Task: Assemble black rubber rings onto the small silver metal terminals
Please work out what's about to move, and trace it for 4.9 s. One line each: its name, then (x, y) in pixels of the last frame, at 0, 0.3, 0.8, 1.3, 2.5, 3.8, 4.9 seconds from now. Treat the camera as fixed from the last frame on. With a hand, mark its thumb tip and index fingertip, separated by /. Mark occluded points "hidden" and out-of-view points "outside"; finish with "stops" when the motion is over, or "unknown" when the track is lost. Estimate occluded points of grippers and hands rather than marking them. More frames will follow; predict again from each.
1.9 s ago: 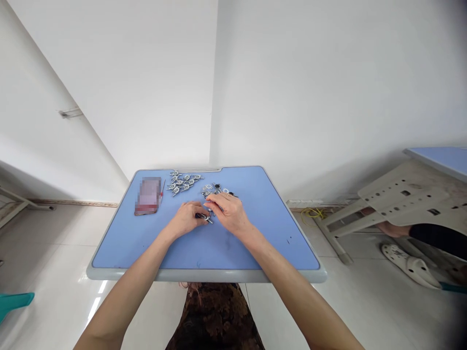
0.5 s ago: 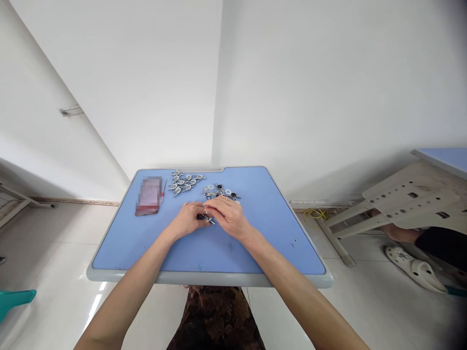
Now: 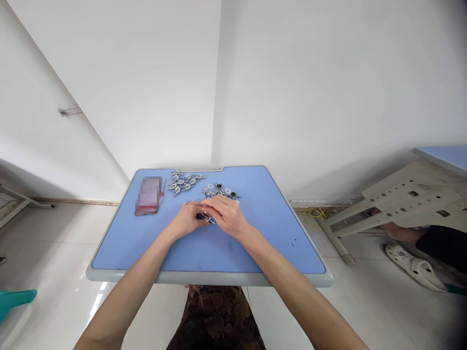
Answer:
right hand: (206, 207)/(200, 205) (205, 206)/(194, 199) (204, 203)/(203, 205) (215, 202)/(212, 204) (207, 202)/(207, 205) (212, 199)/(208, 201) (235, 185)/(235, 187)

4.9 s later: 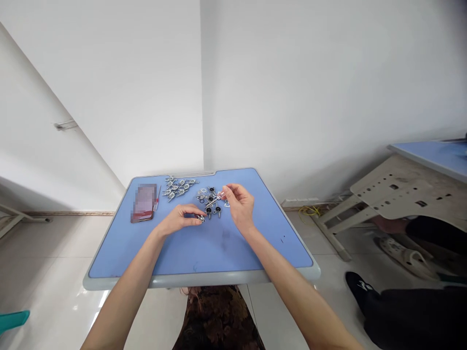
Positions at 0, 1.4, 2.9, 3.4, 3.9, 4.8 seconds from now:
left hand: (203, 222)/(207, 216) (204, 227)/(209, 222) (203, 226)/(205, 227) (202, 226)/(207, 226) (204, 227)/(209, 224) (206, 226)/(209, 223)
right hand: (225, 187)/(225, 189) (209, 202)/(207, 203) (201, 211)/(193, 209) (202, 209)/(199, 211) (204, 209)/(201, 207) (204, 208)/(202, 206)

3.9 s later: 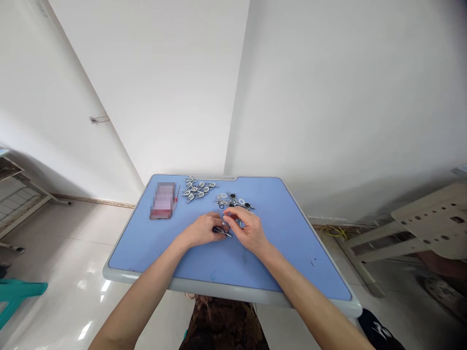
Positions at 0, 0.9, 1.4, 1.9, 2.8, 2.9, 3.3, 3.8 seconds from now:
right hand: (227, 217)/(224, 215) (227, 216)/(225, 214) (230, 214)/(228, 212) (236, 215)/(233, 214) (237, 217)/(232, 219) (236, 217)/(232, 219) (233, 215)/(231, 218) (231, 213)/(232, 217)

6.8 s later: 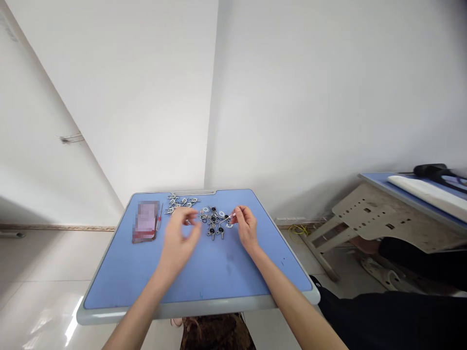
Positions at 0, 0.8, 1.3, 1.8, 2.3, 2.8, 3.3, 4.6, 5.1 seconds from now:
silver metal terminal with black round center: (212, 231) (204, 252) (204, 253) (202, 250) stops
left hand: (208, 224)/(205, 216) (203, 247)/(196, 250) (202, 255)/(206, 251) (193, 233)/(196, 229) (192, 222)/(198, 219) (192, 221)/(198, 219) (198, 221)/(202, 220) (203, 255)/(201, 247) (202, 251)/(203, 248)

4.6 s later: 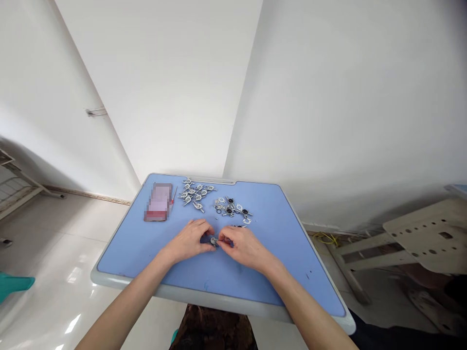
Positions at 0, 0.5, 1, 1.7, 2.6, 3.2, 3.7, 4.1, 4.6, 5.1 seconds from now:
small black rubber ring: hidden hidden hidden hidden hidden (217, 235) (220, 231) (216, 222) (221, 237) (220, 240)
left hand: (213, 248)/(212, 239) (213, 243)/(213, 240) (210, 242)/(214, 240) (199, 221)/(205, 220) (199, 218)/(207, 217) (208, 222)/(215, 222) (208, 220)/(213, 221) (214, 223)/(213, 228) (217, 230)/(216, 235) (213, 231)/(214, 236)
right hand: (221, 241)/(223, 244) (221, 240)/(220, 242) (224, 239)/(223, 245) (248, 220)/(244, 220) (229, 222)/(224, 222) (226, 224)/(222, 225) (226, 227)/(222, 230) (222, 220)/(219, 224) (229, 233)/(229, 239) (228, 239)/(226, 245)

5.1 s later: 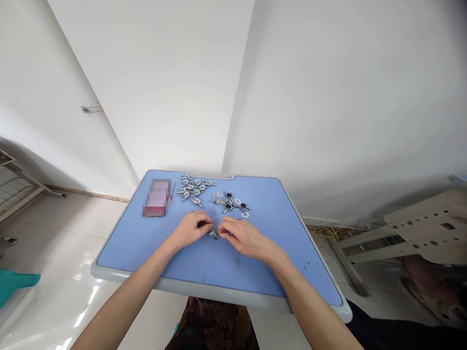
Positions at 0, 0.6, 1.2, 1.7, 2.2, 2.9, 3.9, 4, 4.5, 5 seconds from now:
small translucent white ring: (245, 214) (245, 214) (245, 214) (245, 214) (245, 214) (245, 214) (245, 214) (245, 214) (245, 216) (224, 223)
left hand: (212, 225)/(212, 230) (211, 224)/(213, 231) (211, 240)/(212, 230) (212, 235)/(214, 234) (214, 237)/(215, 233) (203, 229)/(213, 225) (196, 211)/(201, 211) (197, 211)/(201, 211) (196, 212)/(201, 212) (209, 220)/(211, 220)
right hand: (226, 232)/(224, 238) (221, 228)/(218, 232) (228, 229)/(223, 230) (222, 233)/(220, 237) (238, 216)/(231, 215) (248, 215)/(243, 215) (250, 213)/(250, 213) (247, 215)/(248, 213) (245, 218)/(248, 219) (226, 224)/(224, 226)

